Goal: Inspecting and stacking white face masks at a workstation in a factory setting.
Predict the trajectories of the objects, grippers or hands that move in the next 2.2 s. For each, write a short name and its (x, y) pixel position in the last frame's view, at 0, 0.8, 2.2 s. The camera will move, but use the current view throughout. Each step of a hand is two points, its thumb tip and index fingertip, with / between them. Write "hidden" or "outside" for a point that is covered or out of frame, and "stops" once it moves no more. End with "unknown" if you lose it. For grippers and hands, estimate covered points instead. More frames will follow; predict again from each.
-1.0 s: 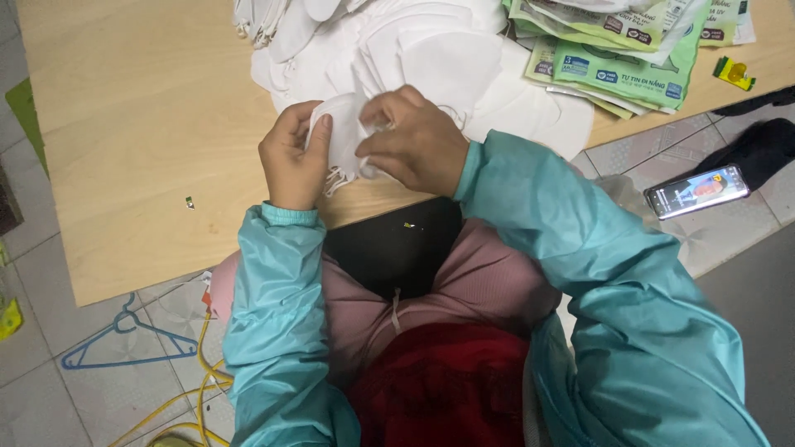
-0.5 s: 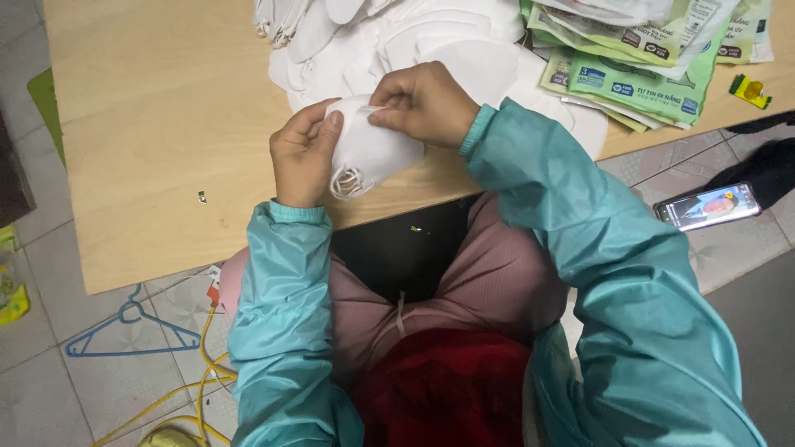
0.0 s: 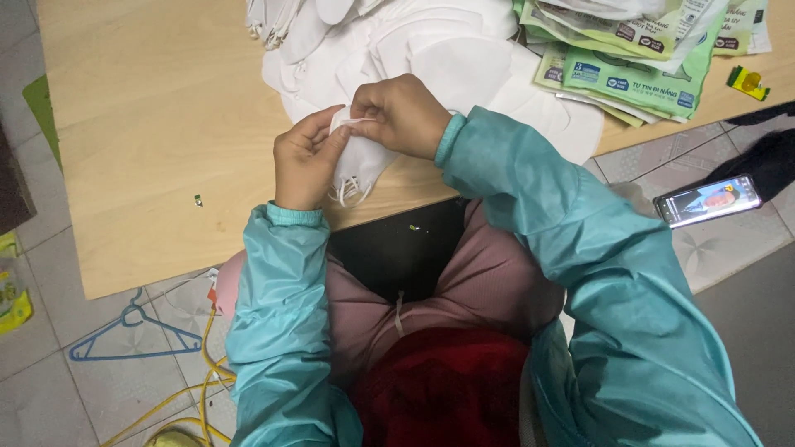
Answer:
single white face mask: (460, 71) (436, 91) (438, 179)
left hand: (348, 129)/(344, 109) (329, 117)/(323, 101) (321, 115)/(318, 96)
right hand: (349, 128)/(356, 120) (434, 53)/(435, 57) (408, 179)/(391, 178)

